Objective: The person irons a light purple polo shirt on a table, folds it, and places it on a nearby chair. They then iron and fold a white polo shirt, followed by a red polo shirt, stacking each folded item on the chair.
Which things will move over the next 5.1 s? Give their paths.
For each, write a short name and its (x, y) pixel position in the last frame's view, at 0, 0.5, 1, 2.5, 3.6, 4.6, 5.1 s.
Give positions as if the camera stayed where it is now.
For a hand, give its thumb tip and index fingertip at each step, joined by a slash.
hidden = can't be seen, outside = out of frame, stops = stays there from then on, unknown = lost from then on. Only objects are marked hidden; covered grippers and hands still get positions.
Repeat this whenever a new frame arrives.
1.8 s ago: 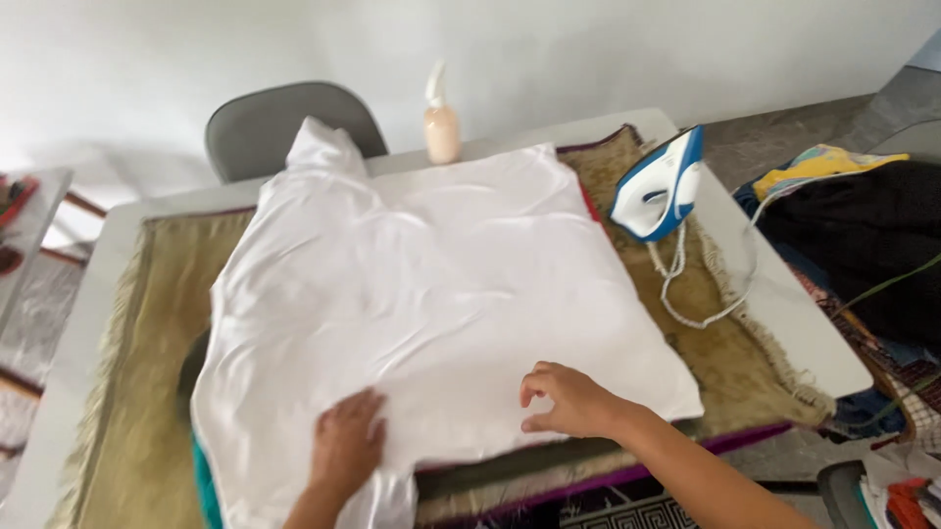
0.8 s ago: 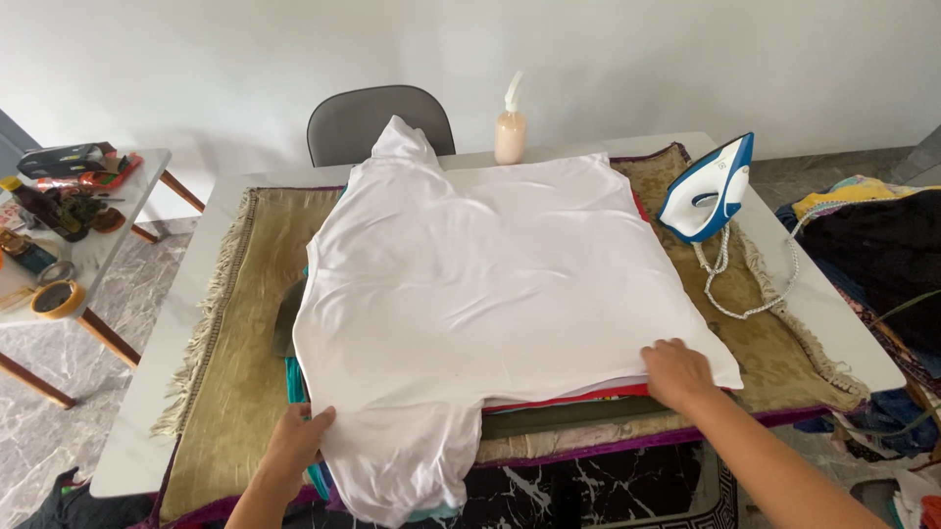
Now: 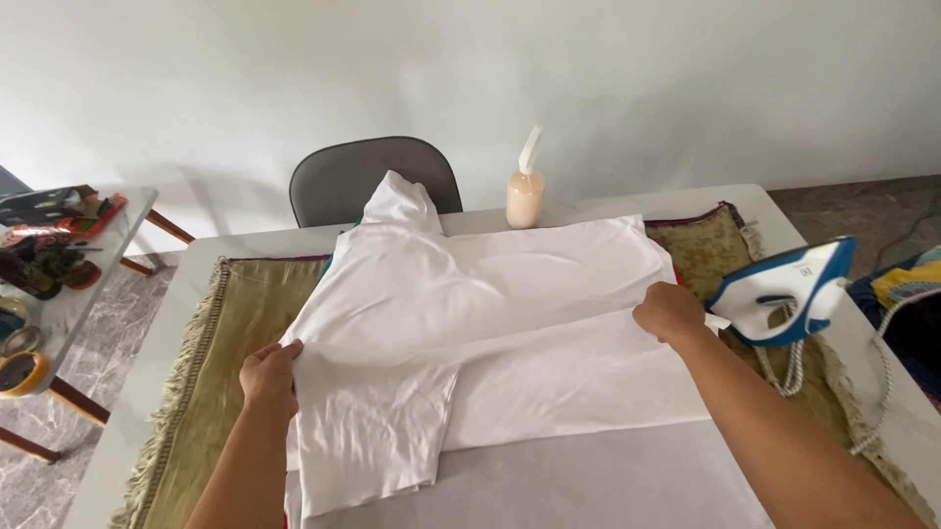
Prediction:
white V-neck T-shirt: (493, 323) (501, 326) (486, 326) (491, 340) (470, 322) (484, 358) (494, 361)
left hand: (298, 342)/(282, 346) (322, 344)/(305, 325) (317, 322)/(302, 313) (442, 432)/(439, 414) (338, 252)/(330, 262) (286, 432)/(287, 420) (293, 428)/(289, 408)
right hand: (655, 312)/(654, 317) (513, 357)/(519, 358) (451, 337)/(454, 334) (691, 396)/(705, 379) (585, 232)/(588, 230) (670, 364)/(666, 356) (684, 380)/(676, 371)

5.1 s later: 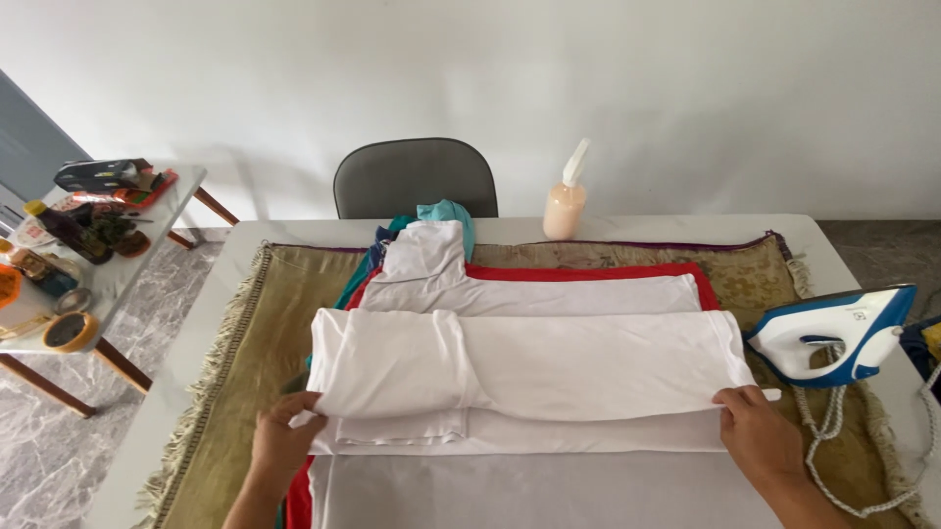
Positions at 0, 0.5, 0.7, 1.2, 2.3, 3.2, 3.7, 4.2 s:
white V-neck T-shirt: (529, 375) (535, 379) (511, 375) (506, 380) stops
blue and white clothes iron: (831, 336) (831, 336) (831, 336) (831, 336) (662, 370) (557, 373) (543, 361) (398, 345)
left hand: (324, 419)/(321, 398) (340, 426)/(342, 418) (342, 395)/(350, 386) (573, 424)/(566, 367) (520, 447)/(524, 427) (355, 420)/(323, 407) (344, 427)/(340, 423) (343, 430)/(338, 427)
right hand: (724, 413)/(716, 402) (758, 431)/(744, 423) (699, 403)/(700, 403) (693, 363)/(710, 342) (641, 358)/(660, 339) (531, 374)/(544, 343) (520, 350)/(549, 327) (373, 351)/(389, 313)

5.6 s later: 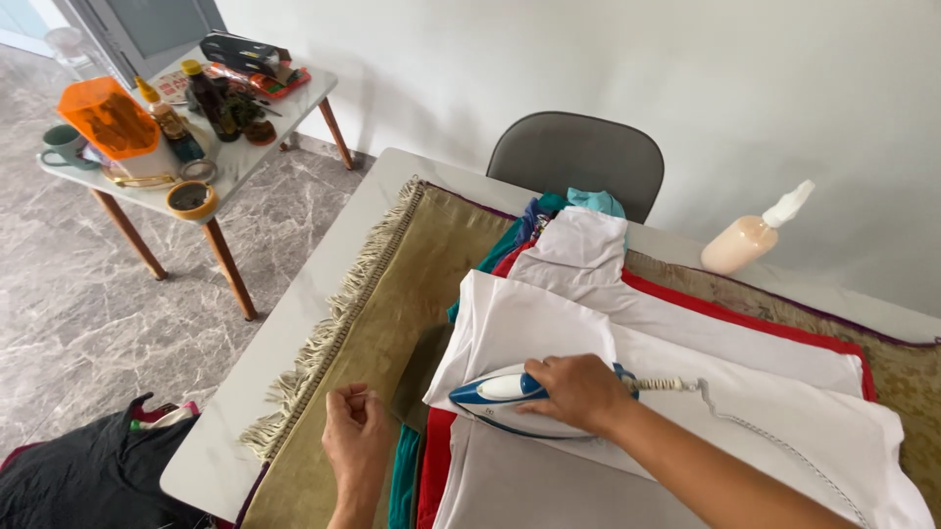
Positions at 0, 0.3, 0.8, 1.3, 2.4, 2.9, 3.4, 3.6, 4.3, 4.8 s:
blue and white clothes iron: (537, 397) (486, 393) (525, 407) (580, 360) (733, 442) (820, 428) outside outside (823, 491) (750, 473)
left hand: (371, 394)/(363, 391) (362, 391)/(348, 386) (387, 369)/(373, 360) (414, 367)/(405, 356) (565, 365)/(562, 341) (686, 416)/(670, 370) (789, 448)/(782, 395) (801, 457)/(799, 406) (543, 408)/(516, 374) (450, 413)/(425, 414)
right hand: (512, 413)/(529, 373) (459, 387)/(479, 357) (502, 404)/(526, 377) (555, 350)/(578, 318) (696, 424)/(723, 415) (754, 403)/(781, 402) (886, 494)/(922, 497) (883, 438)/(916, 443) (733, 510)/(742, 475) (673, 485)/(681, 443)

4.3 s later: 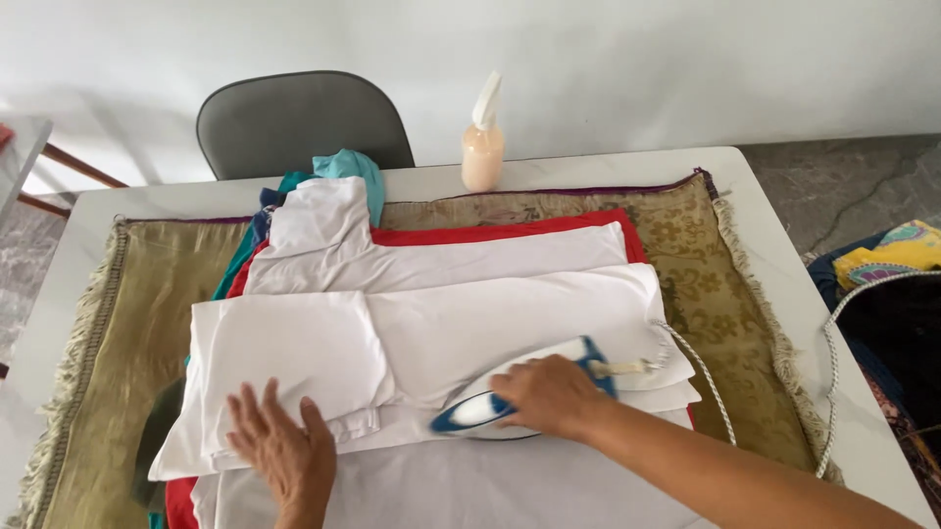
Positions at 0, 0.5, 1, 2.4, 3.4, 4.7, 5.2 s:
white V-neck T-shirt: (426, 364) (426, 364) (426, 364) (426, 364) (376, 346) (495, 389) (513, 387)
blue and white clothes iron: (522, 394) (468, 397) (357, 393) (743, 335) stops
left hand: (309, 407)/(269, 386) (239, 445)/(218, 455) (167, 452)/(158, 453) (587, 369)/(572, 318) (240, 285)/(323, 289) (388, 363)/(377, 337) (415, 353)/(390, 331)
right hand: (502, 430)/(511, 392) (435, 433)/(443, 387) (312, 420)/(332, 377) (714, 310)/(755, 293) (335, 345)/(355, 297) (593, 343)/(608, 339) (658, 314)/(670, 285)

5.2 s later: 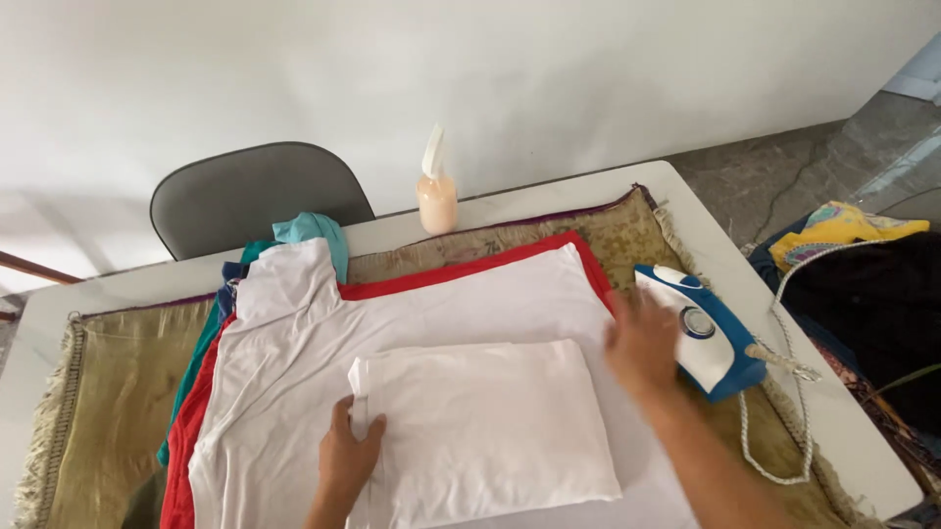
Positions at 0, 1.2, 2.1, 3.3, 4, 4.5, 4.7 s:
white V-neck T-shirt: (482, 429) (449, 453) (449, 453) (474, 434) (433, 333) (443, 399) (443, 399)
blue and white clothes iron: (700, 329) (434, 388) (442, 499) (612, 362) (622, 391) (617, 361) (596, 360)
left hand: (379, 411)/(351, 392) (376, 488)/(355, 480) (357, 510)/(351, 512) (384, 367)/(371, 359) (306, 435)/(300, 409) (346, 506)/(330, 478) (337, 496)/(317, 472)
right hand: (611, 327)/(617, 297) (410, 385)/(424, 348) (412, 513)/(429, 461) (589, 333)/(627, 322) (550, 347)/(534, 332) (608, 328)/(632, 299) (582, 349)/(612, 322)

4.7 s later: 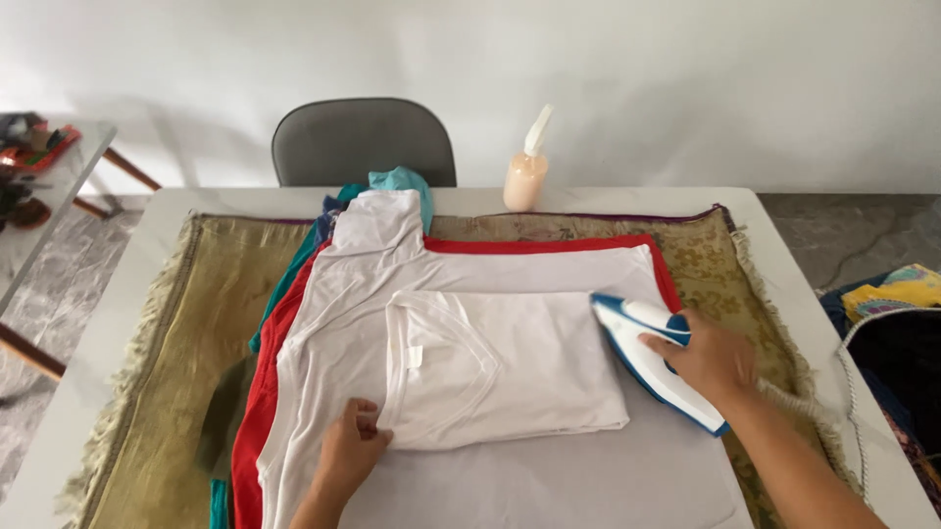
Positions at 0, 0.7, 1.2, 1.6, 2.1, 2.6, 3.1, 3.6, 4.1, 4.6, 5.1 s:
white V-neck T-shirt: (503, 367) (503, 367) (503, 367) (503, 367) (486, 371) (576, 442) outside outside outside outside hidden
blue and white clothes iron: (659, 357) (553, 370) (458, 305) (583, 316) (676, 325) (676, 325) (676, 325) (676, 325) (676, 325) (676, 325) (649, 299)
left hand: (389, 432)/(373, 407) (373, 438)/(364, 418) (375, 447)/(378, 428) (376, 445)/(375, 430) (439, 439)/(443, 451) (459, 437)/(463, 425) outside outside outside (803, 513)/(797, 495) (488, 444)/(483, 428)
right hand: (646, 344)/(679, 325) (532, 388)/(539, 346) (430, 306)/(444, 269) (550, 300)/(573, 275) (585, 358)/(611, 336) (680, 483)/(688, 472) outside outside outside outside/(929, 521) (663, 296)/(669, 263)

